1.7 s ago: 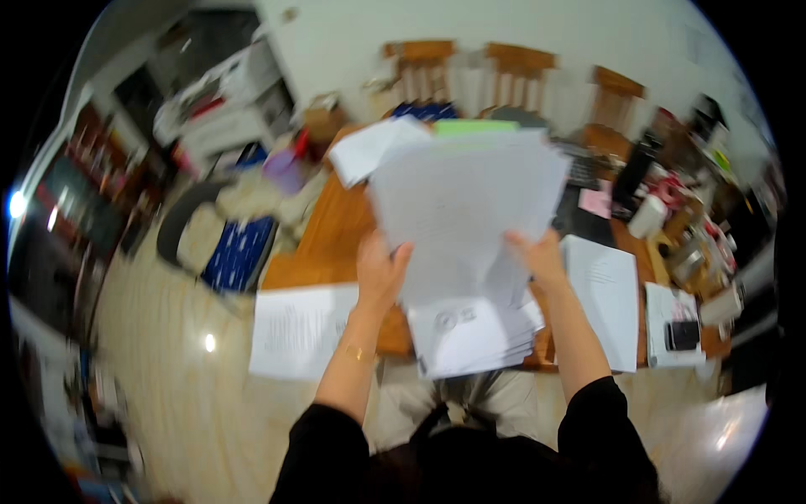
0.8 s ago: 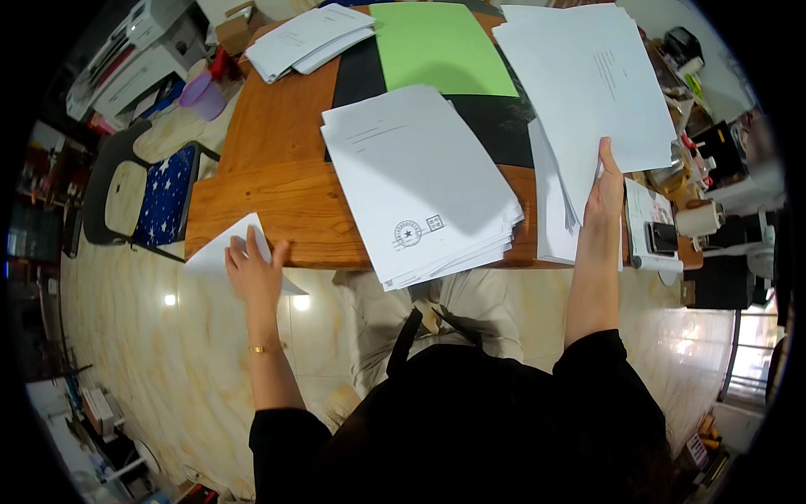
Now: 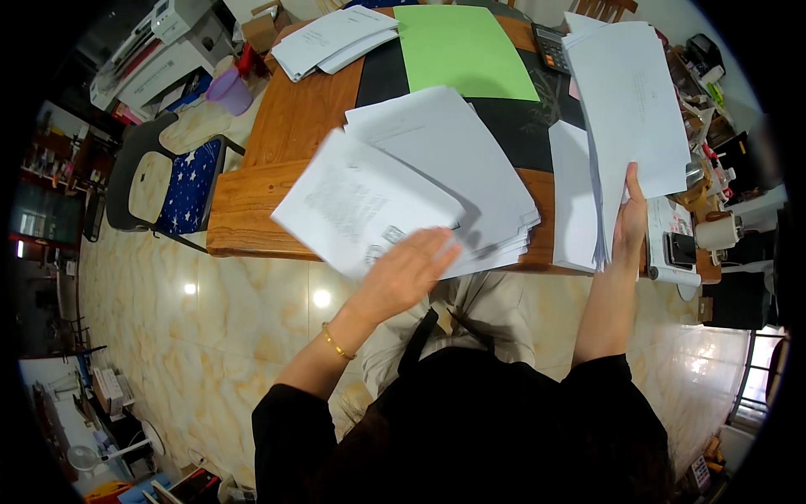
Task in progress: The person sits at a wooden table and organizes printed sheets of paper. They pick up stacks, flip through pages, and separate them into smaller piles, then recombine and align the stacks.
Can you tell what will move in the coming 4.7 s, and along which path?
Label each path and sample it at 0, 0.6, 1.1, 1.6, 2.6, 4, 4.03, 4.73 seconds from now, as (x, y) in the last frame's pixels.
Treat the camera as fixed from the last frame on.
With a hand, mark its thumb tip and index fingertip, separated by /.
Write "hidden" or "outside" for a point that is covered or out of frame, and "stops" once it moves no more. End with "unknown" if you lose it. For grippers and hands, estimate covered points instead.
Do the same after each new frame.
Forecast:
stack of white printed sheets: (630, 116) (484, 115) (407, 185) (402, 195) (417, 116) (447, 121) (443, 122) (427, 120)
single stamped printed sheet: (359, 205) (369, 223) (416, 303) (427, 310) hidden hidden hidden hidden
left hand: (429, 263)/(453, 242) (348, 276)/(345, 270) (349, 261)/(359, 247) (361, 215)/(365, 202) (300, 134)/(307, 112) (318, 65)/(351, 58) (314, 67)/(345, 59) (367, 142)/(358, 115)
right hand: (629, 164)/(609, 148) (542, 119)/(537, 109) (446, 165)/(444, 152) (446, 186)/(446, 170) (510, 102)/(513, 91) (521, 18)/(512, 35) (521, 17)/(512, 34) (475, 102)/(486, 75)

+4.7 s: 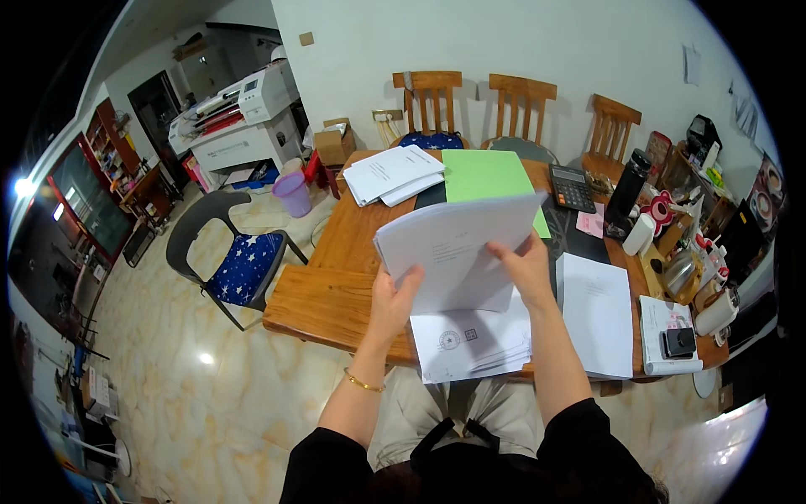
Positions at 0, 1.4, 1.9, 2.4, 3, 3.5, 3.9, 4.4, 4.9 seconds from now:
stack of white printed sheets: (458, 256) (476, 248) (468, 237) (462, 250) (474, 245) (467, 245) stops
left hand: (417, 267)/(413, 247) (430, 216)/(422, 198) (425, 225)/(408, 202) (419, 248)/(412, 236) (422, 230)/(427, 223) (400, 198)/(416, 197) (396, 224)/(390, 215) (424, 247)/(410, 232) (417, 249)/(404, 229)
right hand: (491, 243)/(501, 222) (516, 206)/(521, 200) (502, 235)/(509, 214) (503, 237)/(505, 221) (520, 201)/(519, 198) (521, 170)/(508, 178) (497, 226)/(500, 203) (486, 248)/(491, 227) (498, 249)/(502, 224)

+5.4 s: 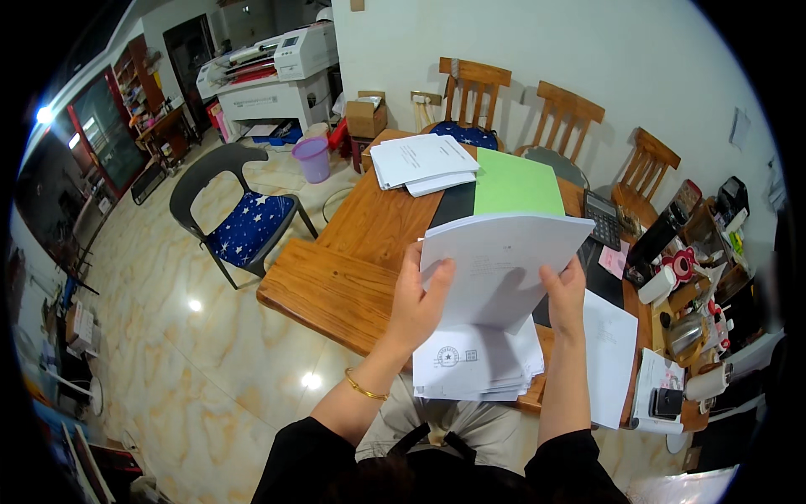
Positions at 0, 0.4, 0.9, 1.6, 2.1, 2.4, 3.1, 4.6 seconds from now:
stack of white printed sheets: (496, 268) (500, 275) (482, 269) (477, 257) (465, 241) (433, 290) (426, 287) (421, 291)
left hand: (451, 263)/(441, 242) (445, 221)/(449, 212) (410, 258)/(405, 235) (429, 267)/(422, 242) (416, 296)/(418, 289) (400, 339)/(406, 342) (389, 344)/(394, 347) (438, 355)/(434, 324)
right hand: (542, 263)/(548, 241) (575, 216)/(563, 221) (513, 289)/(523, 257) (491, 292)/(500, 278) (490, 304)/(496, 292) (477, 332)/(481, 335) (455, 318)/(471, 329) (434, 345)/(454, 332)

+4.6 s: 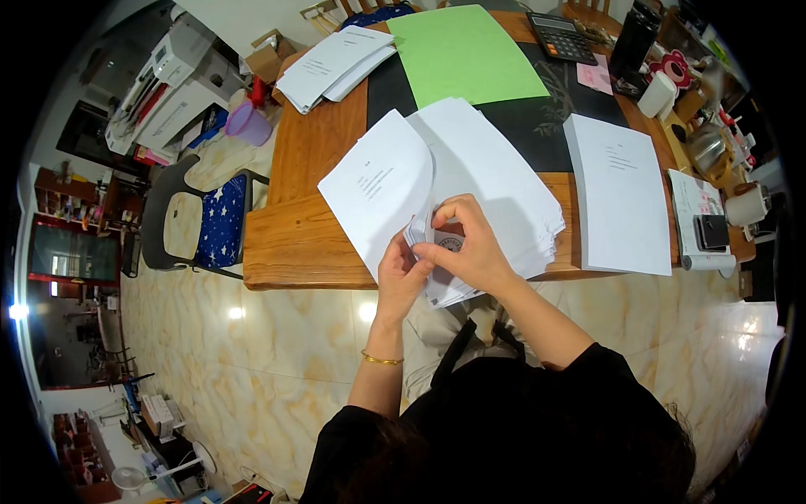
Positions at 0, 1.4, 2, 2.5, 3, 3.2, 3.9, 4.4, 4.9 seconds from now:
left hand: (433, 257)/(417, 222) (447, 257)/(436, 227) (453, 257)/(442, 230) (452, 256)/(442, 230) (451, 256)/(442, 230) (453, 257)/(443, 231) (460, 256)/(449, 230) (459, 253)/(448, 227) (465, 243)/(451, 220)
right hand: (422, 249)/(438, 225) (466, 227)/(459, 228) (460, 243)/(463, 231) (461, 242)/(459, 234) (462, 240)/(459, 230) (466, 237)/(467, 224) (472, 234)/(471, 232) stops

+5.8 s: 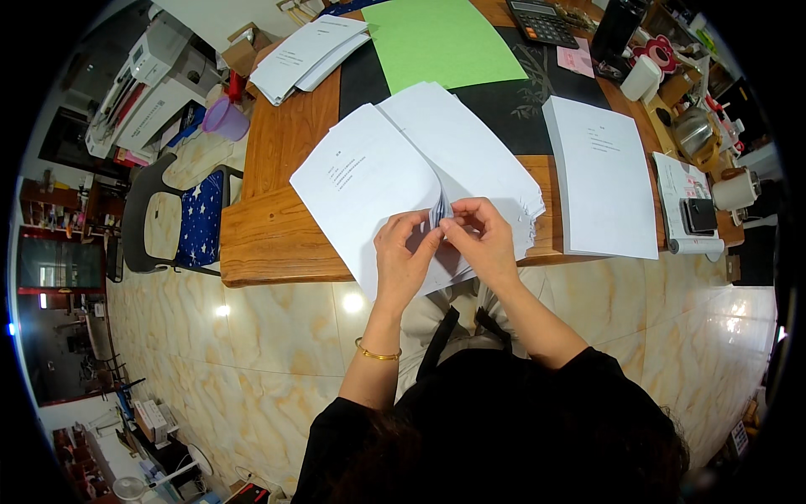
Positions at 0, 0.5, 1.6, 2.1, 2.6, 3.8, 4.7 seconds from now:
left hand: (439, 231)/(428, 217) (438, 237)/(428, 214) (448, 234)/(446, 216) (450, 230)/(440, 216) stops
right hand: (444, 224)/(451, 210) (442, 230)/(453, 206) (458, 216)/(459, 203) (455, 221)/(454, 201) stops

